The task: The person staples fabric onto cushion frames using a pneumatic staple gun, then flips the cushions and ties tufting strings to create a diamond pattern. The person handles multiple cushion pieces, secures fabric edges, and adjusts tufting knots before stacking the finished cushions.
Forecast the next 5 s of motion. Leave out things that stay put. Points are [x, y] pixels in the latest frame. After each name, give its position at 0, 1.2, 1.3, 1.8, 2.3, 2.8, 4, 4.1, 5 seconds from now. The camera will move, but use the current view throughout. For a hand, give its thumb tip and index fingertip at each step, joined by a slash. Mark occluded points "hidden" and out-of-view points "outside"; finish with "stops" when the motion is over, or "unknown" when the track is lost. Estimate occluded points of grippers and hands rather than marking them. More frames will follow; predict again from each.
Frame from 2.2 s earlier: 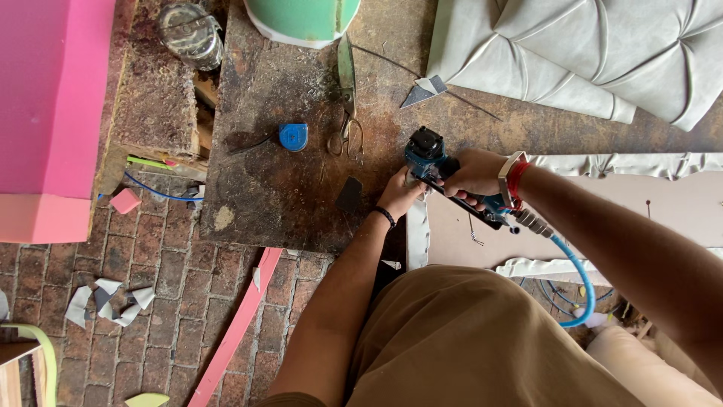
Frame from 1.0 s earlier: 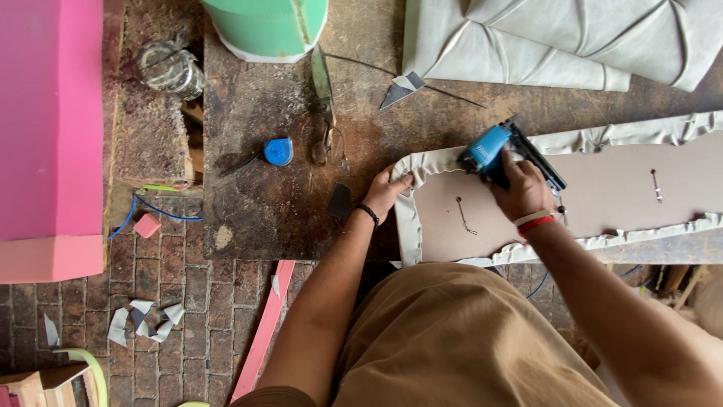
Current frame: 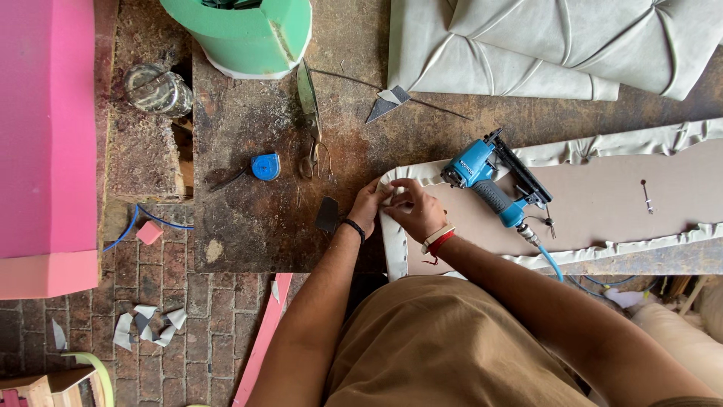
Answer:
blue pneumatic staple gun: [495, 179] [495, 179] [495, 179] [495, 179] [491, 171] [449, 183] [502, 166] [510, 168] [506, 182]
left hand: [390, 181]/[396, 179] [373, 185]/[399, 188] [373, 189]/[396, 193] [387, 190]/[399, 189] [404, 190]/[403, 184] [416, 188]/[407, 173] [413, 190]/[410, 182] [379, 171]/[404, 173] [388, 204]/[388, 187]
right hand: [387, 210]/[394, 183] [392, 217]/[396, 196] [387, 216]/[390, 195] [394, 196]/[399, 198] [477, 203]/[501, 176] [447, 201]/[456, 186] [492, 195]/[509, 156] [496, 200]/[512, 160] [399, 211]/[410, 209]

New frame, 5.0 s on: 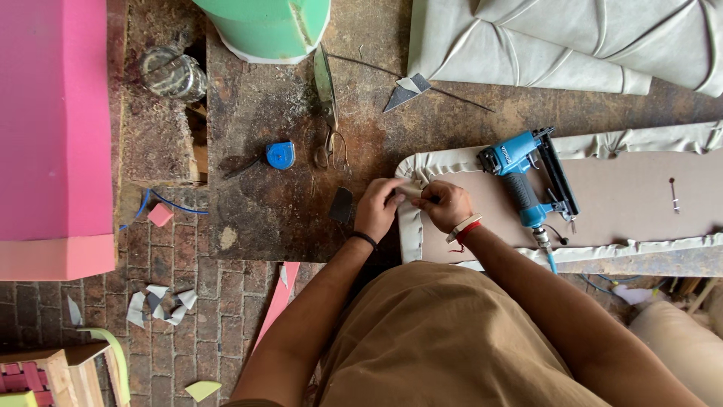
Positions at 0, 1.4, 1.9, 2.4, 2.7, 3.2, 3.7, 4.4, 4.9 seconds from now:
blue pneumatic staple gun: [528, 177] [529, 169] [439, 192] [433, 205] [437, 207] [509, 207] [517, 203] [596, 255] [637, 281]
long white tufted cushion: [616, 198] [616, 204] [619, 205] [618, 207] [618, 207] [618, 211] [618, 222] [611, 201] [603, 201]
left hand: [403, 196]/[404, 178] [414, 184]/[400, 159] [413, 184]/[402, 158] [413, 181]/[403, 159] [414, 179]/[401, 157] [415, 179]/[418, 159] [412, 184]/[416, 164] [419, 207]/[397, 174] [481, 259]/[464, 223]
right hand: [414, 203]/[425, 201] [506, 192]/[542, 156] [447, 209]/[457, 204] [451, 221]/[456, 215] [451, 228]/[455, 219] [498, 217]/[514, 214] [507, 214]/[515, 210] [573, 254]/[578, 251] [603, 273]/[606, 271]

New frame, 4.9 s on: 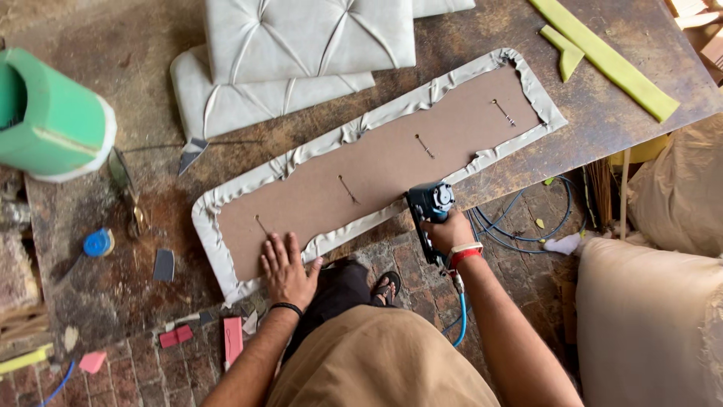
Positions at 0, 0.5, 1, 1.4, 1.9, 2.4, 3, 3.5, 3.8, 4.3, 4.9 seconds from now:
blue pneumatic staple gun: [435, 218] [452, 216] [516, 146] [561, 96] [552, 68] [552, 90] stops
long white tufted cushion: [384, 167] [377, 182] [379, 177] [370, 172] [364, 145] [351, 178] [351, 176] [351, 189] [340, 168] [361, 74] [343, 181]
left hand: [318, 259]/[288, 233] [385, 176]/[369, 148] [387, 164]/[357, 130] [372, 147]/[352, 137] [342, 169]/[343, 153] [372, 226]/[361, 215] [353, 239]/[353, 243] [365, 224]/[363, 232] [351, 193]/[333, 203] [307, 10]/[280, 16] [350, 198]/[340, 180]
right hand: [423, 225]/[431, 223] [442, 229]/[450, 235] [507, 163]/[515, 170] [542, 114]/[555, 123] [541, 96]/[550, 68] [496, 115]/[498, 103] [356, 164]/[344, 137] [311, 152]/[324, 147] [335, 104]/[351, 96] [405, 105]/[402, 106] [430, 218]/[428, 217]

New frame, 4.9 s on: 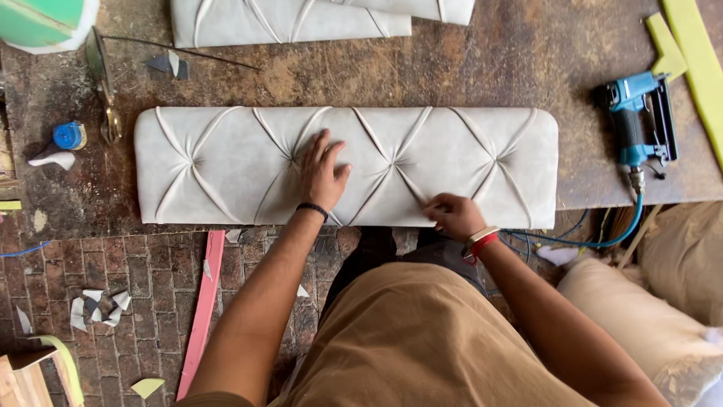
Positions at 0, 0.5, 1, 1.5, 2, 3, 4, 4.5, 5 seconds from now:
left hand: [349, 167]/[343, 144] [416, 195]/[420, 197] [387, 182]/[391, 164] [337, 198]/[318, 176] [299, 153]/[311, 146] [211, 172]/[193, 148] [268, 109]/[269, 113] [265, 121]/[273, 111] [267, 107]/[268, 109]
right hand: [429, 213]/[427, 210] [434, 244]/[434, 224] [487, 165]/[493, 151] [396, 162]/[377, 140] [318, 178]/[310, 155] [307, 151]/[317, 158] [289, 152]/[297, 136] [275, 116]/[286, 119] [293, 145]/[300, 148]

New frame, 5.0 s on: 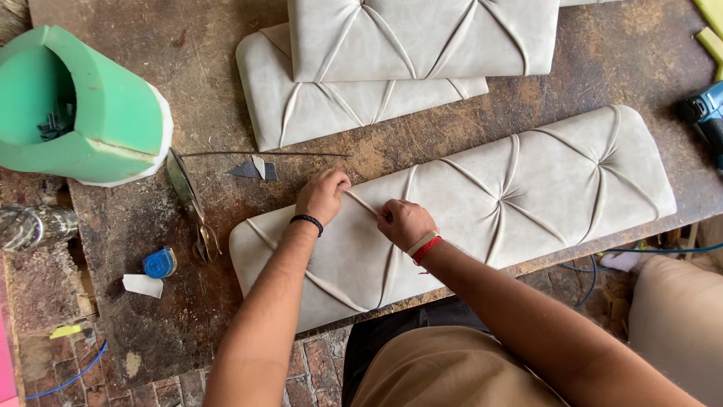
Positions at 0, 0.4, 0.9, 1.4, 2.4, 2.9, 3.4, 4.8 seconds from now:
left hand: [345, 184]/[345, 185] [348, 193]/[349, 194] [370, 219]/[379, 209] [379, 213]/[382, 212] [472, 235]/[463, 222] [474, 211]/[465, 214] [465, 212]/[455, 206] [524, 233]/[517, 231]
right hand: [380, 216]/[386, 217] [385, 221]/[390, 217] [396, 230]/[397, 222] [387, 227]/[396, 223] [512, 220]/[503, 210] [477, 205]/[468, 205] [488, 195]/[487, 189] [530, 258]/[545, 250]

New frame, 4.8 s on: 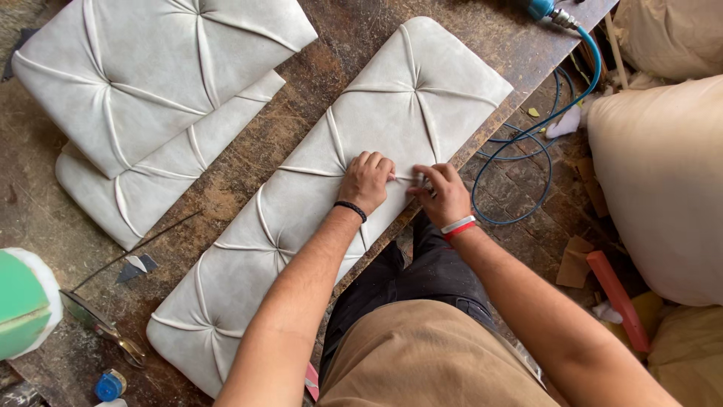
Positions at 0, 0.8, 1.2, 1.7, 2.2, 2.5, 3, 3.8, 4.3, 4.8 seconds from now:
short white tufted cushion: [158, 59] [158, 59] [158, 59] [139, 35] [287, 179] [305, 191] [273, 220] stops
left hand: [395, 168]/[389, 169] [373, 162]/[353, 136] [367, 153]/[344, 135] [344, 204]/[337, 198] [198, 318]/[202, 292] [244, 311]/[250, 299] [282, 220]/[234, 220] [257, 233]/[246, 232] [266, 238]/[265, 245] [257, 235]/[252, 234]
right hand: [410, 188]/[418, 173] [415, 124]/[420, 81] [361, 80]/[359, 37] [213, 1]/[242, 10] [389, 111]/[389, 109] [395, 130]/[410, 115] [357, 206]/[341, 159] [246, 221]/[237, 225] [254, 222]/[247, 222] [247, 226]/[244, 223]

